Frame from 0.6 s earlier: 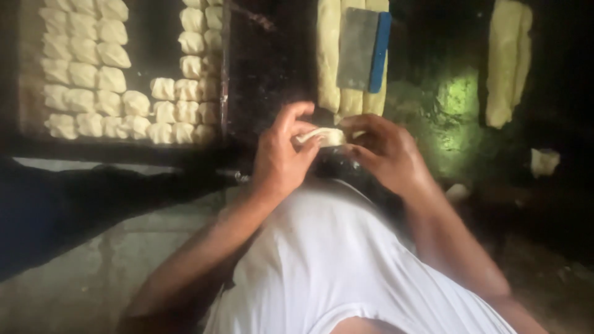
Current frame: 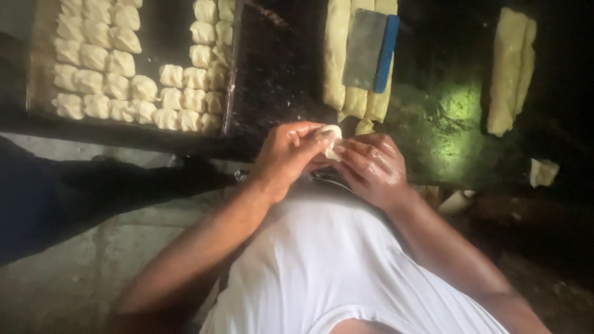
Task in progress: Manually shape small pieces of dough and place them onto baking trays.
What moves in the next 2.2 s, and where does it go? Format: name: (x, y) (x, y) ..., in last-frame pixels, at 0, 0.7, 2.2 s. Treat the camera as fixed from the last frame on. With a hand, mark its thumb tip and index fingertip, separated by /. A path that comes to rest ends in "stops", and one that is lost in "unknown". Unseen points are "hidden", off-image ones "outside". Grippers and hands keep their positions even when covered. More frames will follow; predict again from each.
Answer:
small shaped dough piece: (330, 141) (303, 127) hidden
tiny dough scrap: hidden (334, 189) (289, 125)
left hand: (326, 138)/(335, 131) (295, 123)/(301, 113) (181, 149)/(166, 124)
right hand: (334, 159)/(338, 148) (338, 177)/(335, 170) (297, 125)/(295, 118)

